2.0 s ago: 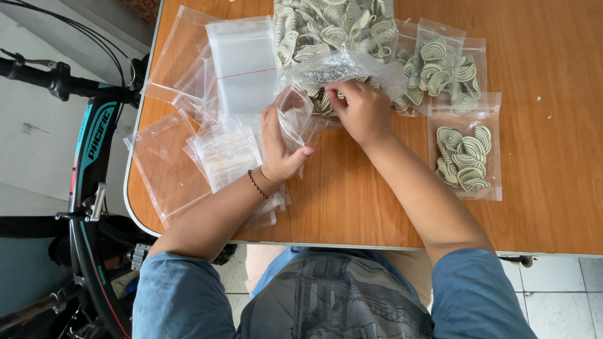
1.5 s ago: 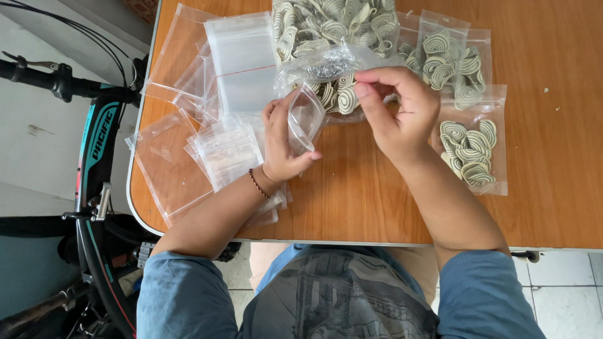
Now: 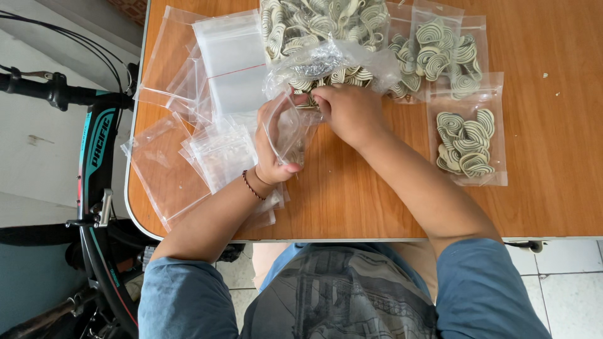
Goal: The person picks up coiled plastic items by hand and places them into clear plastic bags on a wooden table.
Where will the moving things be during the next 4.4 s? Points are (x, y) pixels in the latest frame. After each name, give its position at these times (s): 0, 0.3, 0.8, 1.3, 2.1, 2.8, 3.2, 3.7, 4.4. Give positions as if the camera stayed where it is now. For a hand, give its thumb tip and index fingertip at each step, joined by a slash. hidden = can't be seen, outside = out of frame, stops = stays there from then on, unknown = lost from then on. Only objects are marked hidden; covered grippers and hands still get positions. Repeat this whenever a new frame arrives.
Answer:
left hand: (300, 179)/(289, 93) (296, 177)/(286, 91) (297, 176)/(285, 93) (299, 176)/(287, 94) (294, 175)/(286, 94) (293, 164)/(281, 94) (293, 164)/(282, 91) (295, 170)/(285, 93) (297, 172)/(284, 92)
right hand: (317, 100)/(314, 99) (315, 102)/(314, 99) (315, 102)/(318, 100) (312, 101)/(314, 99) (308, 90)/(323, 88) (311, 77)/(328, 88) (323, 72)/(335, 91) (326, 78)/(333, 82) (333, 103)/(327, 95)

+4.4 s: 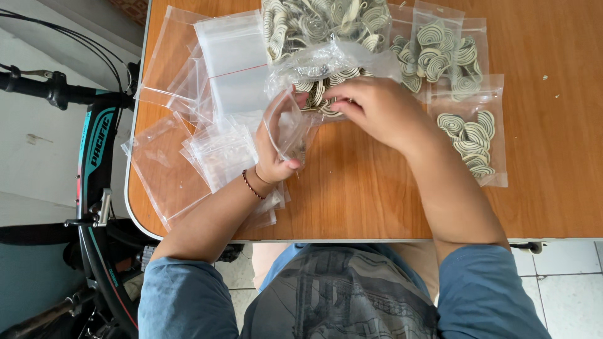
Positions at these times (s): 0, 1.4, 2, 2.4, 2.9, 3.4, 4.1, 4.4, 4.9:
small clear zip bag: (291, 130) (299, 144) (296, 138) (294, 136) (335, 150) (334, 152) (316, 85) (314, 76) (335, 78)
small striped coiled piece: hidden hidden hidden (326, 83) (353, 146) (336, 151) (339, 131) (334, 129) (339, 126)
left hand: (300, 172)/(286, 92) (320, 182)/(295, 104) (313, 176)/(289, 96) (310, 174)/(290, 94) (340, 191)/(343, 119) (335, 177)/(351, 126) (317, 121)/(327, 103) (314, 122)/(316, 101) (333, 135)/(326, 116)
right hand: (336, 104)/(330, 96) (341, 119)/(336, 108) (318, 104)/(317, 89) (331, 98)/(325, 89) (362, 142)/(362, 139) (351, 139)/(341, 133) (361, 113)/(354, 58) (343, 125)/(343, 101) (343, 143)/(367, 127)

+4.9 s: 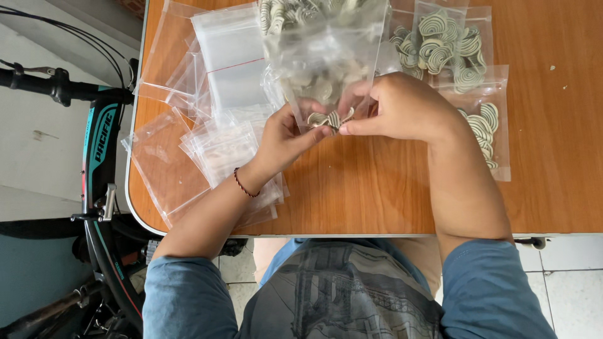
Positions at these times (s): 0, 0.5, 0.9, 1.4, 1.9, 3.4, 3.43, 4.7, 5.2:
small clear zip bag: (330, 71) (343, 85) (358, 103) (367, 114) (360, 110) (322, 136) stops
small striped coiled piece: (334, 120) (335, 133) (326, 136) (325, 141) (325, 134) hidden hidden hidden hidden
flat striped spiral piece: hidden hidden hidden hidden hidden hidden hidden (336, 87) (386, 123)
left hand: (329, 129)/(322, 110) (331, 137)/(333, 117) (328, 145)/(323, 131) (331, 149)/(332, 119) (328, 148)/(330, 107) (331, 164)/(319, 113) (331, 164)/(320, 112) (330, 165)/(325, 112) (334, 165)/(326, 117)
right hand: (338, 138)/(363, 120) (354, 149)/(362, 130) (407, 112)/(401, 73) (402, 91)/(407, 87) (401, 84)/(409, 86) (344, 95)/(335, 80) (345, 93)/(337, 83) (331, 86)/(333, 88) (409, 111)/(405, 115)

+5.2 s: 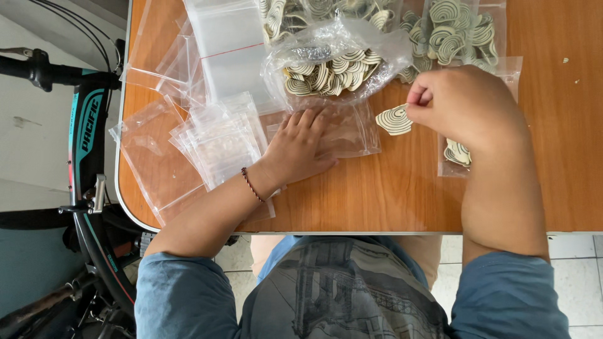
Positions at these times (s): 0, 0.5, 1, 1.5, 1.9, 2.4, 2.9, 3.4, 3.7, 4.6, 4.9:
small clear zip bag: (326, 134) (327, 134) (330, 134) (334, 137) (335, 142) (333, 143) (333, 145) (336, 150) stops
flat striped spiral piece: (395, 120) (383, 123) (365, 140) (357, 144) (360, 148) (345, 146) (337, 145) (337, 157) (341, 159) stops
left hand: (336, 161)/(329, 111) (333, 167)/(329, 92) (335, 167)/(334, 92) (346, 164)/(333, 95) (319, 145)/(333, 112) (316, 129)/(329, 116) (317, 129)/(329, 114) (328, 144)/(329, 126) (333, 155)/(336, 132) (329, 148)/(332, 124) (329, 146)/(329, 132)
right hand: (420, 107)/(415, 111) (397, 118)/(398, 112) (378, 130)/(377, 125) (370, 134)/(367, 131) (375, 143)/(372, 136) (367, 144)/(355, 130) (360, 138)/(353, 128) (360, 138)/(353, 128) (359, 137)/(356, 125) (348, 146)/(347, 138) (352, 141)/(349, 133)

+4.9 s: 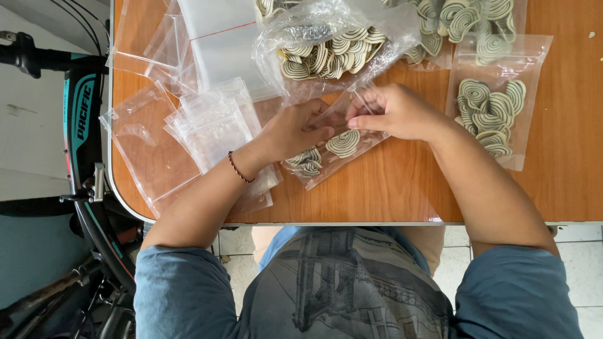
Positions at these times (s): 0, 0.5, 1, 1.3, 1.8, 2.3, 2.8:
left hand: (328, 134)/(329, 118) (328, 116)/(332, 122) (330, 122)/(336, 122) (330, 122)/(335, 121) (334, 137)/(335, 121) stops
right hand: (353, 128)/(350, 120) (376, 92)/(378, 78) (364, 123)/(362, 116) (366, 124)/(359, 117) (362, 126)/(350, 115) (364, 122)/(355, 124) (364, 124)/(351, 119)

